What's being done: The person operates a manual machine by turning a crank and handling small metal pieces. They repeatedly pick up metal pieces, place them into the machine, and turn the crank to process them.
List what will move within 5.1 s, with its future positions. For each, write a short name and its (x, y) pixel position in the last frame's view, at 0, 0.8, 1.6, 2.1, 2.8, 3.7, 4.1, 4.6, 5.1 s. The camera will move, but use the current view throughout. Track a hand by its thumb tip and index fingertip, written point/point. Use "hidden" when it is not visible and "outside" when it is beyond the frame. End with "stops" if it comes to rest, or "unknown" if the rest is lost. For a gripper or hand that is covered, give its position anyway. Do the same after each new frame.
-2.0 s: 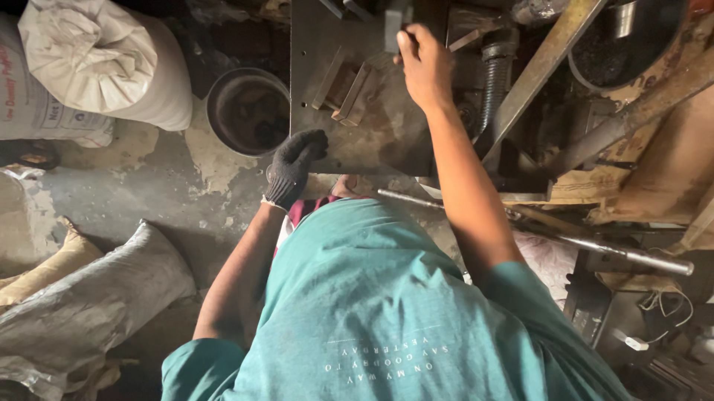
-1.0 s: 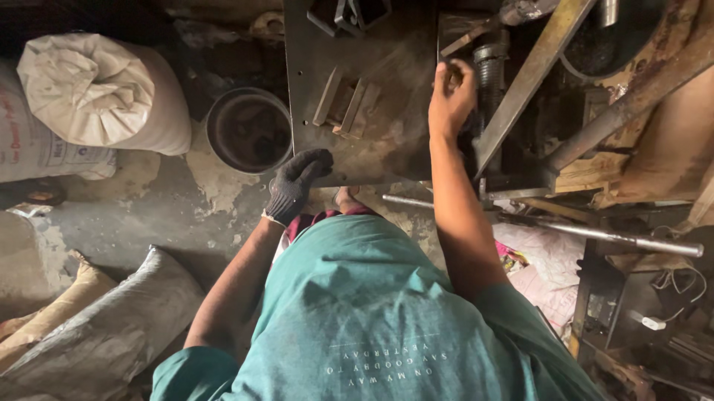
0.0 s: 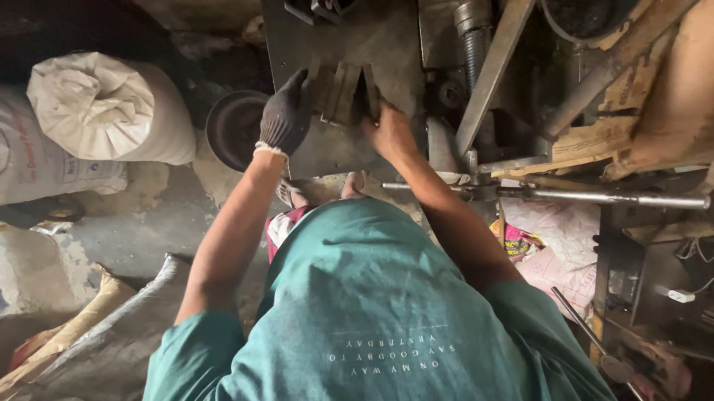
long steel crank bar: (524, 193) (524, 193) (524, 193) (524, 193) (524, 193) (438, 188) (431, 190) (496, 182) (495, 172)
metal mold block: (340, 94) (349, 103) outside outside hidden hidden hidden hidden hidden
left hand: (309, 82)/(305, 68) (363, 131)/(323, 93) (425, 20)/outside outside outside (327, 144)/(321, 125) (343, 143)/(340, 128) (406, 203)/(398, 189) (392, 200)/(375, 194)
right hand: (364, 119)/(373, 106) (477, 149)/(484, 128) (496, 121)/(499, 119) (488, 117)/(490, 118) (478, 119)/(480, 119) (509, 174)/(534, 165) (462, 206)/(449, 202) (666, 147)/(664, 142) (656, 143)/(651, 146)

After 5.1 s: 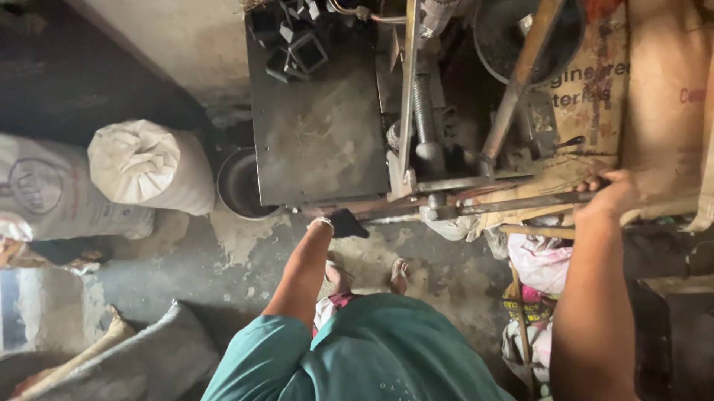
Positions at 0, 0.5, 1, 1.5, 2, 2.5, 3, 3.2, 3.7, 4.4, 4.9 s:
long steel crank bar: (463, 209) (425, 208) (440, 211) (431, 216) (432, 216) (439, 217) stops
short black control lever: (570, 143) (570, 143) (570, 143) (546, 119) (548, 96) (551, 101) (553, 101) (554, 102) stops
left hand: (365, 236)/(351, 232) (329, 223)/(313, 208) (374, 230)/(360, 216) (374, 233)/(360, 228) (378, 230)/(360, 228) (385, 229)/(367, 228) (385, 231)/(367, 231) (386, 231)/(368, 231) stops
right hand: (609, 172)/(605, 175) (569, 184)/(559, 180) (574, 179)/(573, 171) (548, 126)/(552, 108) (550, 93)/(551, 87) (551, 96)/(549, 93) stops

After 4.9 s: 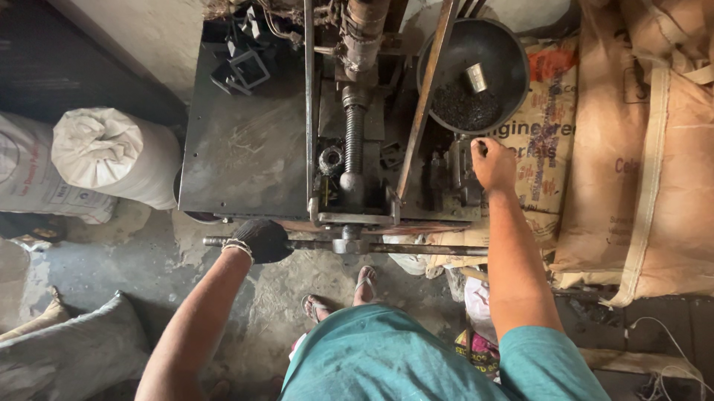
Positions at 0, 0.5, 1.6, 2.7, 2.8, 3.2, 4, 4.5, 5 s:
long steel crank bar: (349, 246) (351, 247) (351, 244) (354, 246) (353, 248) (352, 247) (373, 238) (374, 236) (368, 242)
short black control lever: (482, 148) (482, 150) (490, 147) (499, 201) (500, 198) (495, 201) (504, 207) (515, 197) hidden
left hand: (289, 250)/(278, 249) (289, 250)/(278, 249) (289, 246)/(277, 247) (287, 247)/(282, 242) (286, 250)/(284, 243) (286, 250)/(282, 242) (280, 235)/(269, 229) (282, 233)/(271, 228) (277, 233)/(266, 229)
right hand: (473, 141)/(476, 140) (474, 142)/(476, 139) (484, 137)/(483, 144) (496, 191)/(497, 185) (500, 192)/(498, 184) (499, 195)/(497, 184) (513, 193)/(504, 189) (519, 188)/(520, 186) (490, 94)/(503, 88)

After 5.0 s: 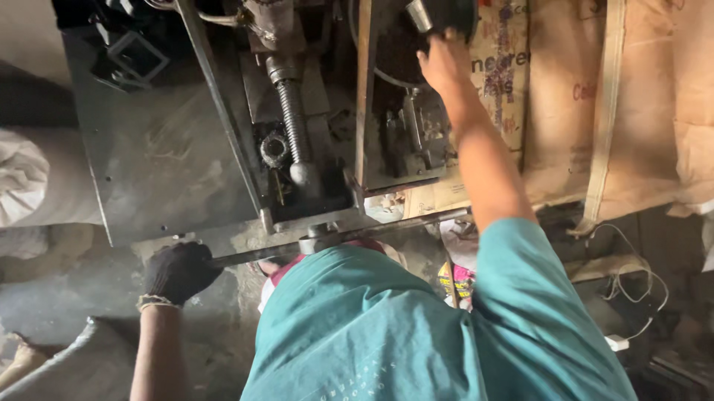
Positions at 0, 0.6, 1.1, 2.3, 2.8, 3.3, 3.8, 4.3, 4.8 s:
long steel crank bar: (324, 243) (326, 247) (327, 250) (310, 247) (303, 248) (303, 243) (307, 241) (312, 241) (316, 247)
left hand: (221, 263)/(207, 262) (221, 267)/(207, 268) (221, 271)/(209, 271) (205, 270)/(198, 265) (202, 271)/(194, 263) (203, 267)/(196, 260) (207, 268)/(198, 264) (211, 269)/(202, 267) (221, 276)/(211, 272)
right hand: (420, 49)/(432, 39) (405, 52)/(424, 41) (413, 47)/(422, 48) outside unknown

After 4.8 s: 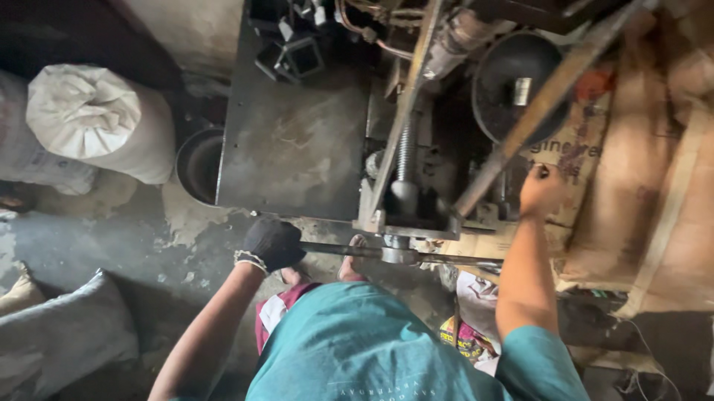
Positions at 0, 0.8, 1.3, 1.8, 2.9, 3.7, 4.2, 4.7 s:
long steel crank bar: (398, 255) (399, 250) (397, 249) (395, 257) (400, 258) (395, 244) (402, 253) (431, 261)
short black control lever: (541, 173) (539, 172) (526, 225) (539, 216) stops
left hand: (302, 254)/(292, 247) (299, 250)/(293, 245) (293, 250)/(284, 244) (300, 249)/(292, 244) (302, 252)/(291, 247) (292, 243)/(281, 237) (289, 245)/(276, 241) (309, 244)/(304, 239)
right hand: (542, 162)/(546, 162) (532, 159)/(541, 162) (533, 223)/(535, 214) (456, 98)/(456, 92) (453, 85)/(455, 82) (691, 72)/(706, 65) (550, 255)/(533, 258) (620, 283)/(586, 284)

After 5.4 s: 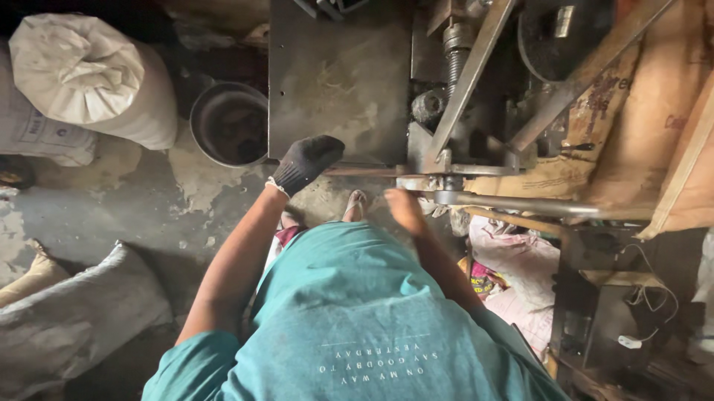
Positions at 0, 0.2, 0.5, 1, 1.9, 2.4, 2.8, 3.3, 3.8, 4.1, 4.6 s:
long steel crank bar: (496, 203) (452, 196) (484, 201) (495, 204) stops
metal mold block: (444, 13) (444, 13) (444, 13) (444, 13) (375, 41) (328, 59) (331, 70) (334, 74) (329, 63) (329, 63) hidden
flat metal mold plate: hidden hidden hidden hidden hidden hidden hidden (341, 89) (355, 109) (367, 96) hidden
left hand: (336, 156)/(340, 149) (338, 156)/(341, 149) (335, 158)/(338, 150) (401, 86)/(397, 62) (413, 4)/outside (334, 77)/(299, 37) (311, 53)/(307, 45) (315, 52)/(313, 46) (325, 105)/(320, 85) (353, 115)/(354, 92) (406, 28)/(403, 25)
right hand: (359, 189)/(368, 185) (462, 161)/(463, 168) (653, 184)/(653, 181) (543, 64)/(548, 54) (498, 12)/(500, 6) (350, 128)/(369, 90) (308, 96)/(356, 60) (312, 95)/(357, 67) (337, 133)/(386, 95) (457, 125)/(468, 114) (469, 112)/(476, 107)

